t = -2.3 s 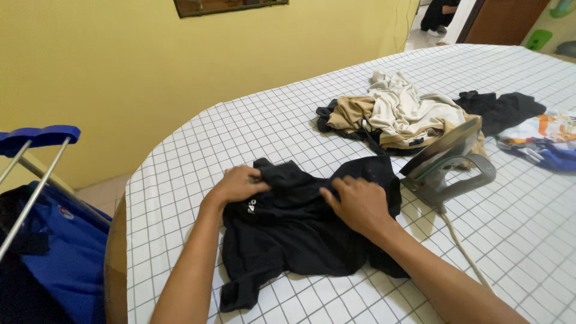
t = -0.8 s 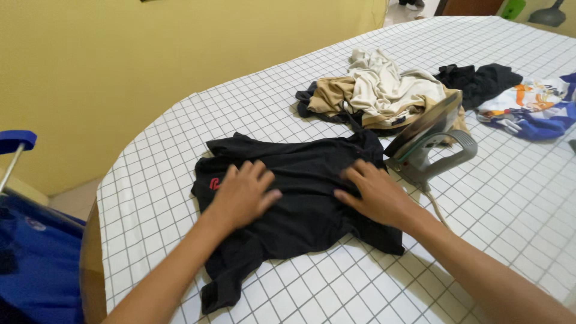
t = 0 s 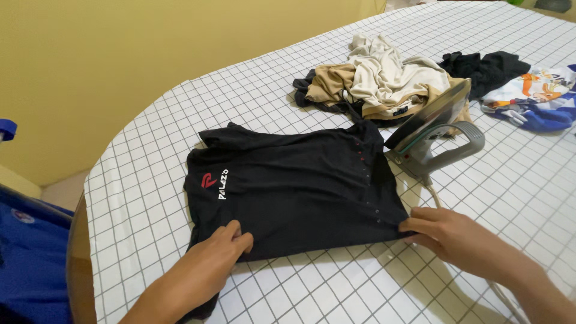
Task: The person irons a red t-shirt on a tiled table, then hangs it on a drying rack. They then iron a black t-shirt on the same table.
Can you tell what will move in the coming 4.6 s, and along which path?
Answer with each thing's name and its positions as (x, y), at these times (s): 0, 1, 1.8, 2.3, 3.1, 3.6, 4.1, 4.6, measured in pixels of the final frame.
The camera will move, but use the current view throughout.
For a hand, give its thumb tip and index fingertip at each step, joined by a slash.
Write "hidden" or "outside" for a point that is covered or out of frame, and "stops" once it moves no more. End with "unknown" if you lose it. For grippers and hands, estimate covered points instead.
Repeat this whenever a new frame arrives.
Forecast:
black t-shirt with Palazzo logo: (292, 193) (307, 234) (293, 245) (292, 242) (317, 259) (315, 247) (305, 255) (307, 257)
left hand: (225, 262)/(245, 251) (239, 167)/(228, 170) (255, 160)/(248, 151) (242, 164)/(237, 151) (222, 163)/(224, 156) (213, 158)/(203, 148) (206, 163)/(211, 150) (203, 166)/(201, 157)
right hand: (412, 245)/(402, 229) (314, 164)/(316, 157) (290, 162)/(295, 162) (263, 154)/(281, 157) (235, 183)/(239, 174) (229, 138)/(231, 129) (211, 126)/(212, 123) (215, 128)/(216, 123)

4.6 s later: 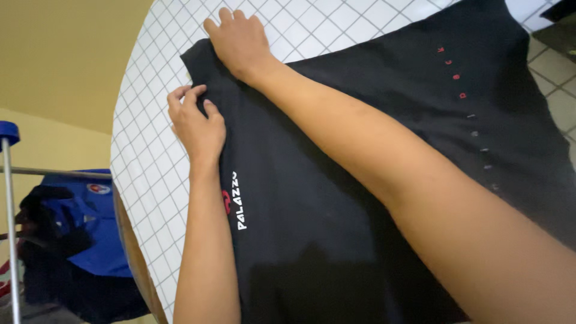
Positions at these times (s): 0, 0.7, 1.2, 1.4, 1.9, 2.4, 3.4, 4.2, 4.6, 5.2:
black t-shirt with Palazzo logo: (364, 202) (359, 188) (347, 184) (339, 185) stops
left hand: (209, 103)/(204, 90) (203, 94)/(195, 85) (311, 105)/(296, 76) (326, 124)/(305, 74) (312, 142)/(297, 85) (313, 143)/(287, 88) (311, 146)/(321, 124) (257, 141)/(238, 91) (250, 161)/(242, 122) (230, 151)/(214, 106)
right hand: (216, 35)/(214, 26) (223, 33)/(222, 19) (361, 97)/(353, 68) (391, 147)/(401, 78) (413, 152)/(414, 73) (413, 138)/(419, 73) (443, 139)/(438, 91) (442, 172)/(433, 97) (430, 181)/(434, 115) (434, 158)/(435, 119)

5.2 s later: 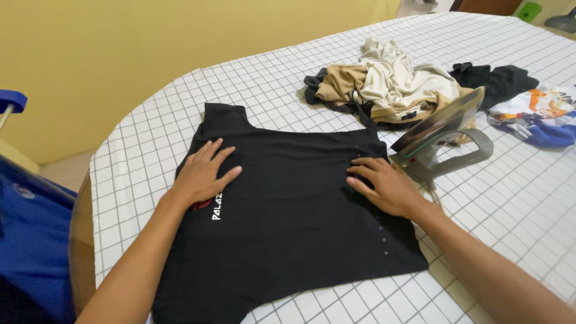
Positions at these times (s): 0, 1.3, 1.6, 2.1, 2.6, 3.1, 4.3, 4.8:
black t-shirt with Palazzo logo: (290, 212) (277, 194) (282, 195) (285, 184) (280, 183) (283, 183) (286, 185) (285, 189)
left hand: (241, 169)/(234, 145) (235, 160)/(224, 140) (244, 172)/(243, 150) (312, 250)/(318, 208) (312, 265)/(321, 218) (311, 255)/(320, 207) (307, 248)/(315, 201) (304, 239)/(309, 193)
right hand: (350, 183)/(350, 171) (306, 142)/(319, 121) (333, 154)/(332, 133) (391, 198)/(403, 200) (400, 189)/(386, 170) (405, 213)/(391, 169) (413, 206)/(394, 182) (398, 187)/(406, 186)

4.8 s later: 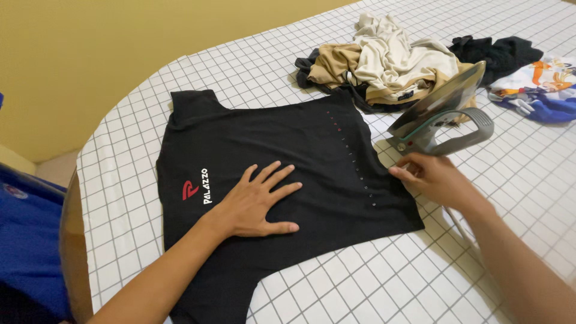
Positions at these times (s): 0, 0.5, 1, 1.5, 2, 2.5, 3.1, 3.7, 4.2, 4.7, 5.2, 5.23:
left hand: (295, 231)/(299, 184) (258, 181)/(245, 153) stops
right hand: (389, 172)/(397, 170) (381, 161)/(388, 165) (371, 180)/(368, 163) (384, 175)/(377, 164) (390, 167)/(384, 153) (363, 235)/(347, 172) (381, 253)/(354, 190) (269, 318)/(243, 294) outside (207, 266)/(195, 239) (248, 177)/(257, 142) (248, 177)/(257, 142)

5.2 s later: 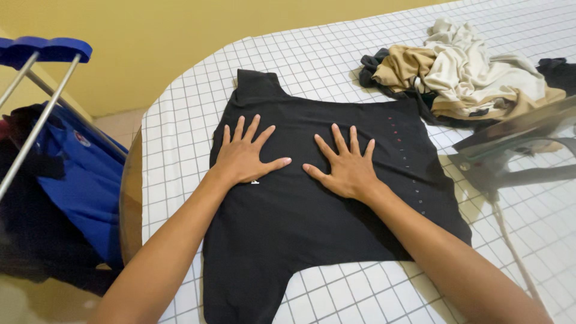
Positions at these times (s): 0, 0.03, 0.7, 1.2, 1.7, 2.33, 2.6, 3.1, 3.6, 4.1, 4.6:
grey corded clothes iron: (517, 146) (517, 146) (517, 146) (517, 146) (529, 134) (513, 126) (415, 167) (368, 190) (371, 204) (369, 188) (368, 190)
left hand: (288, 164)/(271, 127) (288, 164)/(271, 127) (286, 158)/(271, 128) (288, 163)/(282, 130) (290, 161)/(290, 140) (286, 156)/(287, 141) (285, 156)/(287, 139) (289, 169)/(292, 143) stops
right hand: (305, 170)/(319, 137) (306, 170)/(319, 138) (313, 169)/(323, 137) (397, 179)/(404, 153) outside/(546, 156) (498, 86)/(513, 93) (369, 147)/(385, 147) (319, 188)/(340, 180) (338, 225)/(355, 217) (318, 182)/(340, 173) (318, 179)/(342, 174)

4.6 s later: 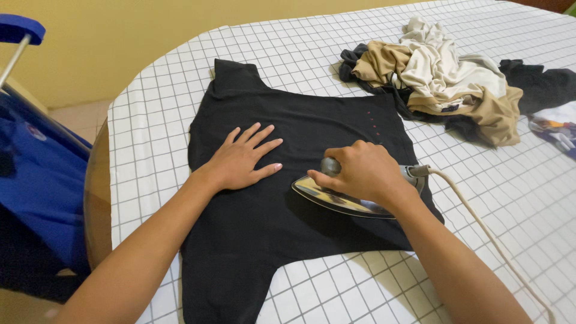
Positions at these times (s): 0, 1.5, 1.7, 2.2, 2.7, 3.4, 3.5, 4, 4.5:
grey corded clothes iron: (358, 187) (353, 195) (355, 200) (351, 196) (352, 211) (353, 203) (355, 204) (352, 196) (357, 198)
right hand: (310, 178)/(333, 172) (305, 182)/(326, 181) (313, 198)/(330, 189) (310, 191)/(329, 185) (320, 217)/(336, 212) (320, 206)/(338, 203) (322, 209)/(339, 203) (311, 186)/(328, 183) (323, 200)/(340, 196)

